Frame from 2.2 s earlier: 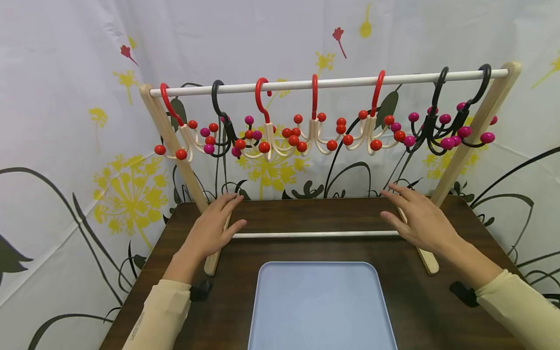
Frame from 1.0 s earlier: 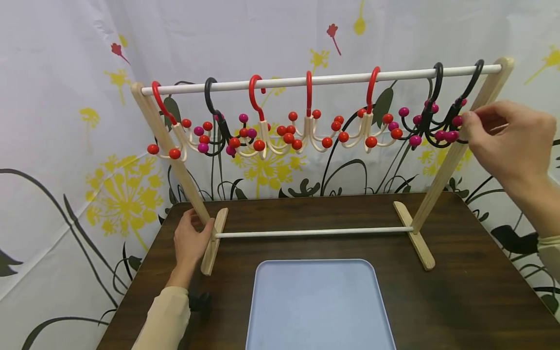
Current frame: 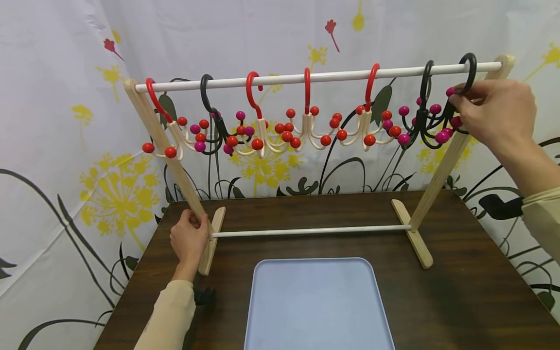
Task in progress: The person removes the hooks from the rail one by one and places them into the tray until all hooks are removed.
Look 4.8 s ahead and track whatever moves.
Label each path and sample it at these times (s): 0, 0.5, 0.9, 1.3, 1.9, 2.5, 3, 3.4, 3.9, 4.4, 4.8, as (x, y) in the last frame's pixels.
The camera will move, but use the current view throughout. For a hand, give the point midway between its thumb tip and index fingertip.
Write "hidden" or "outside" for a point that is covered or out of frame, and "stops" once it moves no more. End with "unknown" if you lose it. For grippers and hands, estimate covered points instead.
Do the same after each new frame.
black hook with magenta balls: (453, 105) (451, 96) (437, 108) (438, 102) (437, 139) (423, 144) (415, 181) (394, 232) (366, 260) (357, 262) (355, 262)
right hand: (439, 97) (440, 86) (425, 100) (428, 93) (430, 129) (410, 137) (406, 172) (382, 222) (356, 251) (346, 256) (344, 257)

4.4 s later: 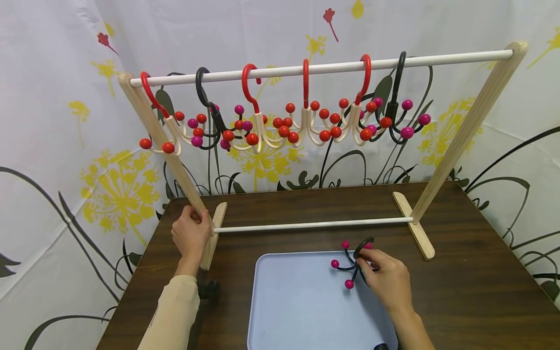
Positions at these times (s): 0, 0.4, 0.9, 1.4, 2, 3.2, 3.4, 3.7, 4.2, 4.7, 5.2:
black hook with magenta balls: (393, 108) (393, 108) (393, 108) (393, 108) (393, 108) (398, 103) (405, 99) (417, 96) (442, 106) (443, 183) (416, 275)
right hand: (347, 256) (345, 256) (363, 257) (400, 196) (397, 95) (384, 100) (389, 98) (402, 93) (429, 102) (429, 180) (403, 267)

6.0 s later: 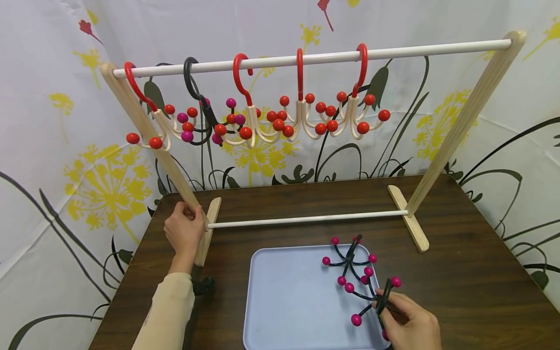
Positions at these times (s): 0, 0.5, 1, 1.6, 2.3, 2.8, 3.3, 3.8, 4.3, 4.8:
black hook with magenta balls: (376, 301) (370, 292) (364, 287) stops
right hand: (366, 297) (360, 288) (352, 282) (351, 280) (372, 282) (387, 223) (376, 130) (351, 105) (338, 110) (339, 109)

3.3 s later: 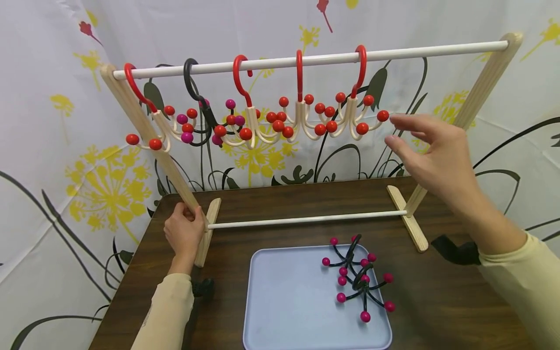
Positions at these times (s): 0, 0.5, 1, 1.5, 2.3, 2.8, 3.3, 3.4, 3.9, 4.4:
red and cream hook with red balls: (352, 103) (352, 103) (351, 104) (352, 103) (368, 91) (390, 96) (400, 188) (399, 206) (386, 301) (363, 325)
right hand: (375, 131) (350, 106) (337, 111) (339, 110) (353, 98) (374, 104) (386, 192) (386, 211) (369, 298) (348, 327)

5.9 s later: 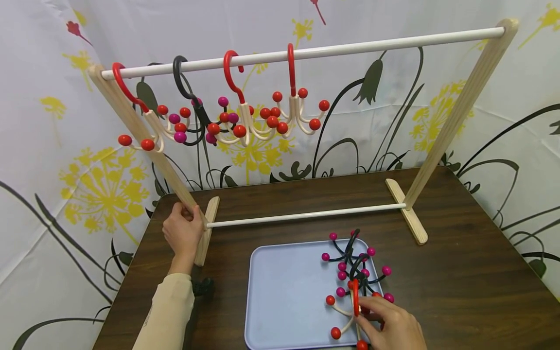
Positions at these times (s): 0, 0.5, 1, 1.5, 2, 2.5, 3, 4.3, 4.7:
right hand: (341, 311) (343, 309) (357, 307) (382, 270) (369, 187) (317, 121) (289, 104) (288, 98) (285, 93)

